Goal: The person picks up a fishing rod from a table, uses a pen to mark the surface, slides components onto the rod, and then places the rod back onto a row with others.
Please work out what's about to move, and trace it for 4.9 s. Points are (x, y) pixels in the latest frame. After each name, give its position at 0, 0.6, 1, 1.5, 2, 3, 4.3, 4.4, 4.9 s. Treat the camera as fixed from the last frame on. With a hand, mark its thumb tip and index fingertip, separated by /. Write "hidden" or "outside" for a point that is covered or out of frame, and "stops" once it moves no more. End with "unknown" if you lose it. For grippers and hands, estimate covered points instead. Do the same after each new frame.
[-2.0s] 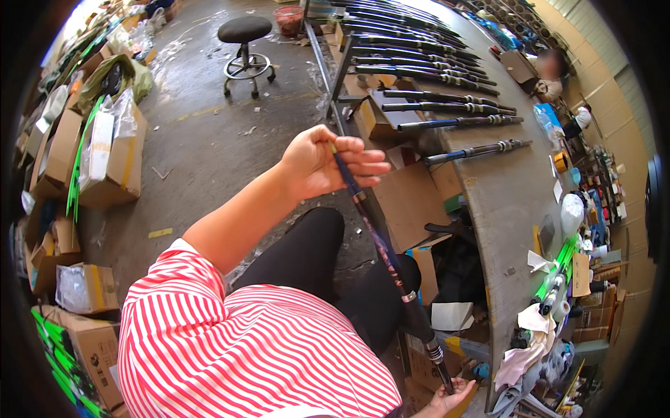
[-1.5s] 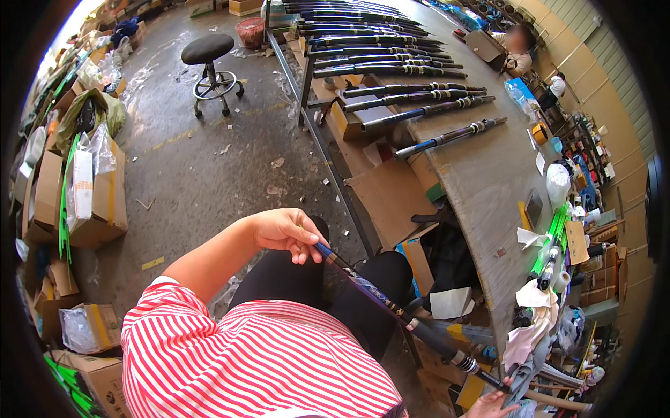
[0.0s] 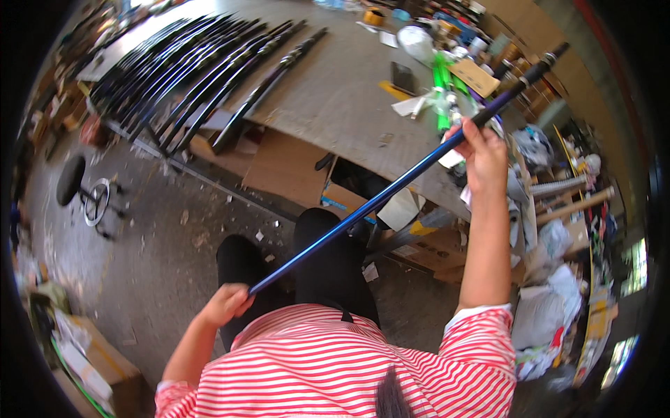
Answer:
blue and black telescopic fishing rod: (424, 165) (405, 156) (411, 172) (410, 174) (411, 179) (269, 139) (250, 155) stops
white marking pen: hidden hidden hidden hidden hidden (438, 99) (315, 112) (314, 115) (314, 118)
left hand: (245, 294)/(247, 309) (241, 301)/(233, 290) (239, 316)/(237, 335) (234, 312)/(229, 312) (226, 317)/(213, 317) (168, 346)/(168, 351) (167, 324)/(157, 334) stops
right hand: (465, 122)/(459, 124) (456, 97)/(446, 107) (474, 105)/(460, 126) (472, 120)/(456, 126) (475, 128)/(457, 130) (301, 89)/(296, 99) (298, 118)/(300, 115) stops

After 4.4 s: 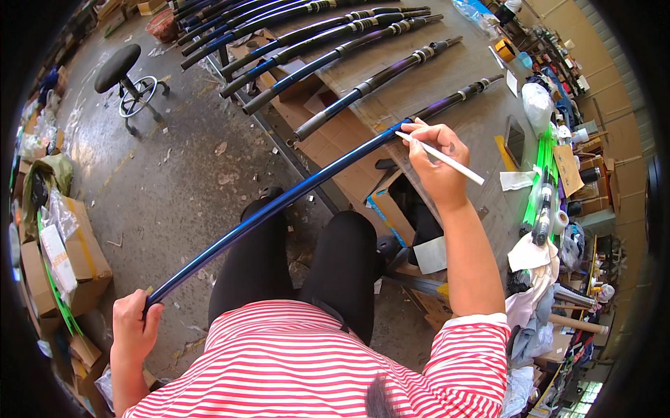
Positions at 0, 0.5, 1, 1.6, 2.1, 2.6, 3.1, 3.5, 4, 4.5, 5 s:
blue and black telescopic fishing rod: (340, 163) (338, 166) (338, 165) (347, 168) (365, 201) (380, 252) (434, 242) (480, 214) (321, 281) (301, 296) (313, 308)
white marking pen: (441, 157) (436, 157) (465, 143) (519, 206) stops
left hand: (160, 303)/(146, 311) (161, 303)/(144, 312) (161, 303)/(147, 311) (159, 307)/(147, 317) (157, 338)/(150, 339) (174, 334)/(160, 331) (212, 314)/(219, 333) (226, 324)/(264, 324) (189, 306)/(202, 315) (182, 316)/(191, 326) (184, 321)/(187, 331)
right hand: (414, 139)/(417, 139) (408, 139)/(415, 137) (453, 122)/(453, 131) (423, 136)/(422, 163) (470, 112)/(456, 105) (552, 158)/(536, 150) (583, 206)/(536, 242) (263, 338)/(264, 289) (448, 263)/(429, 226) (414, 278)/(394, 255) (476, 267)/(461, 256)

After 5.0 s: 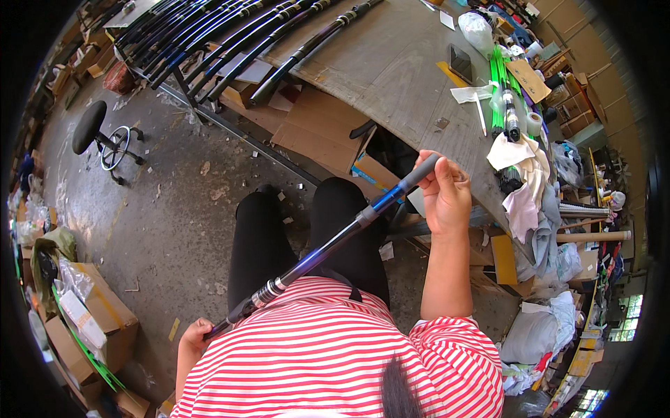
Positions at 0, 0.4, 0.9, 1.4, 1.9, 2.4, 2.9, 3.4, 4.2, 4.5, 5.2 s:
blue and black telescopic fishing rod: (314, 257) (313, 259) (325, 150) (148, 35) (127, 0) outside outside outside hidden hidden hidden
blue and black fishing rod with gray end: (252, 41) (252, 41) (252, 41) (252, 41) (252, 41) (252, 41) (252, 41) (252, 41) (265, 26) (261, 29) (250, 40)
left hand: (208, 324)/(213, 334) (207, 326)/(215, 334) (214, 305)/(229, 296) (138, 226)/(154, 212) (117, 75)/(119, 77) (148, 34)/(144, 34) (112, 48)/(106, 51) (164, 111)/(159, 98) (196, 72)/(202, 87) (202, 83)/(205, 88) (144, 96)/(153, 105)
right hand: (445, 160)/(427, 157) (445, 161)/(430, 153) (420, 135)/(404, 105) (481, 145)/(473, 145) (472, 148)/(466, 152) (480, 163)/(477, 168) (475, 154)/(473, 158) (479, 150)/(472, 152) (308, 195)/(313, 195) (294, 198)/(302, 198) (282, 198)/(290, 198)

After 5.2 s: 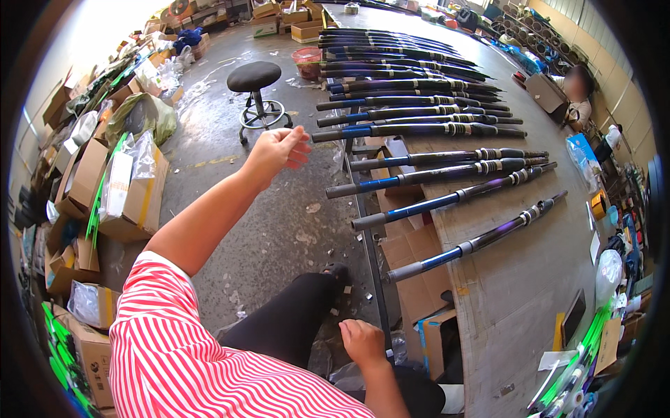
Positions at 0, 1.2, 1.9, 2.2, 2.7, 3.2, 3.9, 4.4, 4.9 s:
left hand: (304, 130)/(307, 144) (319, 100)/(320, 119) (321, 112)/(321, 119) (323, 121)/(322, 138) (319, 134)/(337, 172) (342, 157)/(346, 173) (334, 184)/(336, 204) (387, 270)/(389, 266) (391, 264)/(393, 253)

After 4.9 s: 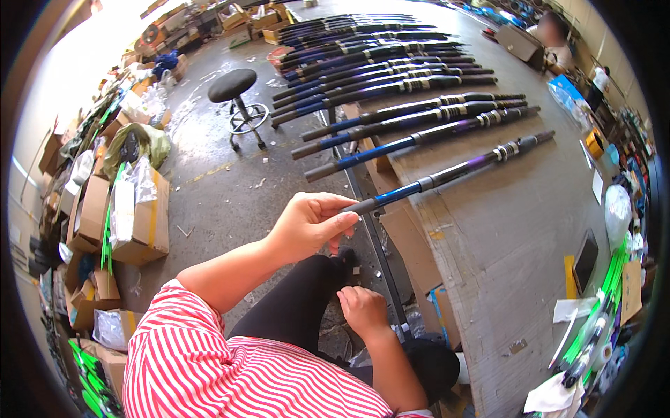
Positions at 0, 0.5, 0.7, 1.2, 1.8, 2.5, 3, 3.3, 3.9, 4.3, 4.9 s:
blue and black fishing rod with gray end: (417, 107) (417, 107) (416, 107) (445, 121) (473, 292) (453, 294) (450, 288) (445, 287) (448, 287) (440, 313) (438, 322)
small razor blade: (517, 346) (517, 346) (517, 346) (519, 342) (521, 338) (421, 351) (344, 346) (350, 342) (344, 336) (351, 361) (347, 362)
left hand: (354, 217)/(360, 209) (300, 139)/(299, 130) (317, 133)/(319, 121) (323, 149)/(309, 164) (335, 341)/(323, 347) (306, 331)/(319, 326) (338, 344)/(338, 339) (345, 331)/(341, 329) (333, 316)/(339, 322) (302, 347)/(306, 350) (306, 348)/(299, 368)
right hand: (340, 293)/(348, 298) (340, 294)/(349, 298) (339, 293)/(348, 298) (351, 298)/(358, 300) (523, 342)/(528, 330) (426, 377)/(432, 371) (347, 351)/(353, 347) (365, 334)/(367, 336) (354, 330)/(351, 325) (352, 362)/(343, 359) (350, 361)/(342, 361)

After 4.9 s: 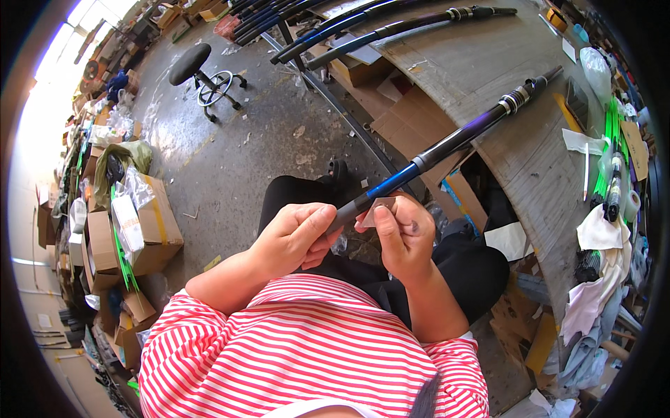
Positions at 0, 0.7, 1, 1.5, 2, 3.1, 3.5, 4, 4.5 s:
left hand: (328, 205)/(329, 239) (339, 221)/(325, 239) (342, 224)/(323, 238) (346, 228)/(320, 234) (341, 211)/(332, 244) (345, 217)/(362, 206) (347, 226)/(364, 204) (351, 231)/(365, 199) (353, 233)/(371, 198)

